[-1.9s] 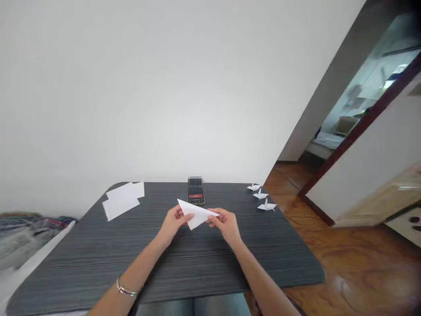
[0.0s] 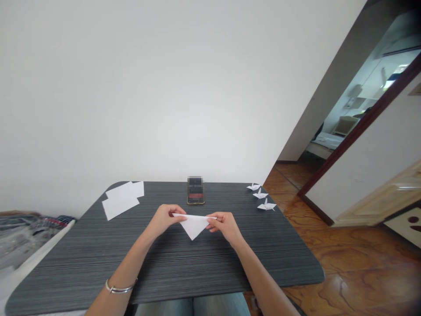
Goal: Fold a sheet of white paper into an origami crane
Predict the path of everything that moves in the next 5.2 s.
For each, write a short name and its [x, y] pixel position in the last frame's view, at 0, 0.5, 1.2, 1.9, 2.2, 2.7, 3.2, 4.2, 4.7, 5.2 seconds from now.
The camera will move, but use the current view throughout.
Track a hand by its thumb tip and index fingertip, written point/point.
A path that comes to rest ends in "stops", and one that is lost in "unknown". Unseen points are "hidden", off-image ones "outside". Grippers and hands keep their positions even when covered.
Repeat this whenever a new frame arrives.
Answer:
folded white paper sheet: [193, 226] [196, 237] [197, 237] [197, 238] [198, 237] [197, 239] [196, 240] [196, 240] [194, 240] [197, 232]
left hand: [186, 218]/[185, 216] [195, 234]/[195, 232] [203, 232]/[199, 233] [203, 231]/[196, 235] [203, 232]/[198, 235] [203, 233]/[196, 236] [202, 233]/[196, 236] [202, 235]/[196, 236] [201, 234]/[196, 236] [197, 232]/[191, 230]

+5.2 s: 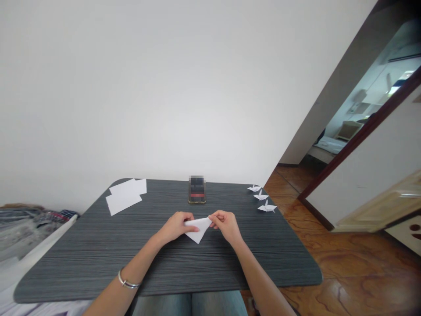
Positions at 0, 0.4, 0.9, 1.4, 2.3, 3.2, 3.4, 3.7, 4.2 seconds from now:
folded white paper sheet: [198, 229] [198, 218] [195, 222] [193, 213] [194, 226] [197, 232] stops
left hand: [198, 230]/[192, 228] [187, 206]/[186, 204] [186, 205]/[184, 200] [191, 210]/[191, 205] [193, 213]/[197, 207] [211, 283]/[209, 241] [211, 281]/[209, 241] [211, 281]/[209, 241] [210, 277]/[208, 241]
right hand: [210, 216]/[209, 220] [217, 209]/[214, 214] [211, 216]/[209, 217] [206, 219]/[209, 221] [209, 222]/[211, 227] [213, 235]/[215, 239] [217, 235]/[218, 241] [222, 246]/[212, 235] [212, 260]/[206, 241]

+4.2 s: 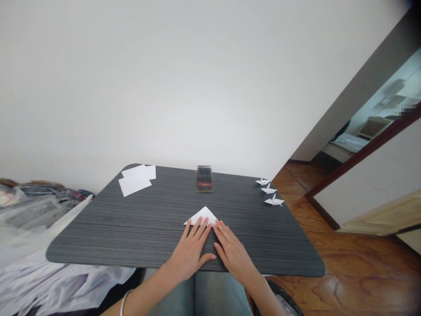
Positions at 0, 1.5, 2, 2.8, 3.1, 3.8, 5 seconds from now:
right hand: [218, 244]/[212, 226] [213, 245]/[213, 225] [220, 244]/[225, 225] [216, 245]/[216, 229] stops

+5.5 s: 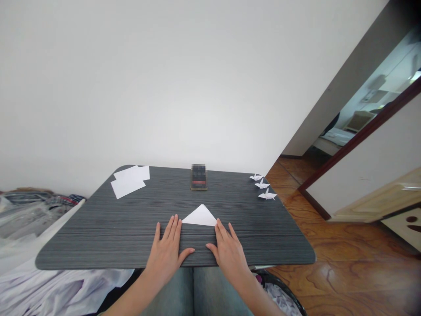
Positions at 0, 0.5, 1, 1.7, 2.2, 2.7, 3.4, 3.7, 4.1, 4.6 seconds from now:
left hand: [193, 249]/[184, 221] [209, 258]/[210, 227] [201, 254]/[198, 226] [184, 251]/[178, 225] [204, 247]/[207, 227] [194, 246]/[198, 227] [176, 245]/[180, 225] [185, 247]/[190, 225] [196, 249]/[198, 225] [196, 247]/[195, 226]
right hand: [209, 241]/[215, 224] [209, 242]/[213, 226] [210, 241]/[215, 225] [210, 241]/[215, 224] [209, 242]/[211, 226] [210, 243]/[212, 226] [211, 242]/[213, 226] [211, 244]/[210, 227] [204, 242]/[202, 223] [209, 245]/[210, 227]

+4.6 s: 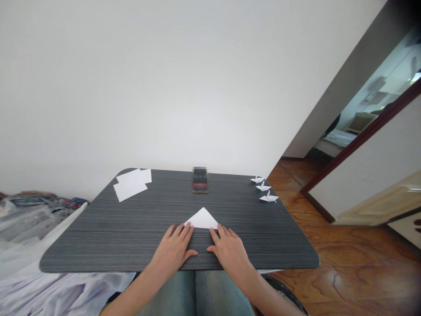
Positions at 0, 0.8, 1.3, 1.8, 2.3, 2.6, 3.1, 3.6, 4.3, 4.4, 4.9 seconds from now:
folded white paper sheet: [203, 219] [203, 220] [202, 219] [202, 218] [203, 202] [201, 197] [202, 199] [202, 196] [202, 195] [202, 196] [207, 193]
left hand: [196, 250]/[195, 229] [196, 251]/[195, 229] [196, 248]/[197, 227] [195, 246]/[196, 228] [184, 208]/[178, 197] [200, 203]/[197, 201] [199, 203]/[198, 207] [194, 197]/[194, 206] [198, 204]/[197, 197] [198, 204]/[197, 196] [192, 197]/[191, 189]
right hand: [210, 247]/[210, 229] [223, 251]/[223, 232] [224, 221]/[218, 216] [213, 221]/[211, 211] [215, 207]/[212, 203] [211, 201]/[209, 197] [210, 205]/[211, 210] [217, 196]/[216, 205] [211, 203]/[212, 208] [210, 204]/[211, 208] [213, 201]/[214, 206]

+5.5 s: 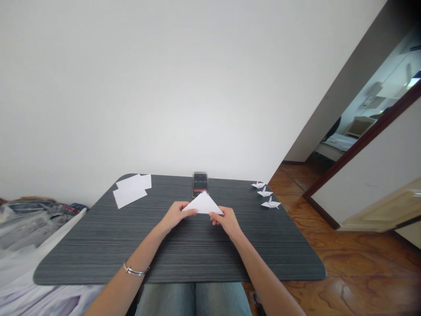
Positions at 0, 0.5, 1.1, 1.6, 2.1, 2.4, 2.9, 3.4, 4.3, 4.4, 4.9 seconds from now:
left hand: [197, 209]/[196, 212] [200, 214]/[200, 219] [192, 200]/[197, 210] [193, 204]/[195, 210] [197, 213]/[201, 207] [195, 209]/[195, 211] [194, 208]/[194, 209] [194, 204]/[186, 185] [191, 206]/[191, 206] [191, 207]/[191, 206] [195, 207]/[189, 211]
right hand: [210, 213]/[211, 218] [210, 211]/[209, 217] [221, 203]/[218, 209] [220, 203]/[218, 208] [219, 203]/[218, 198] [213, 210]/[212, 198] [210, 218]/[204, 212] [210, 214]/[209, 212] [218, 210]/[218, 210] [218, 210]/[218, 210] [218, 206]/[219, 212]

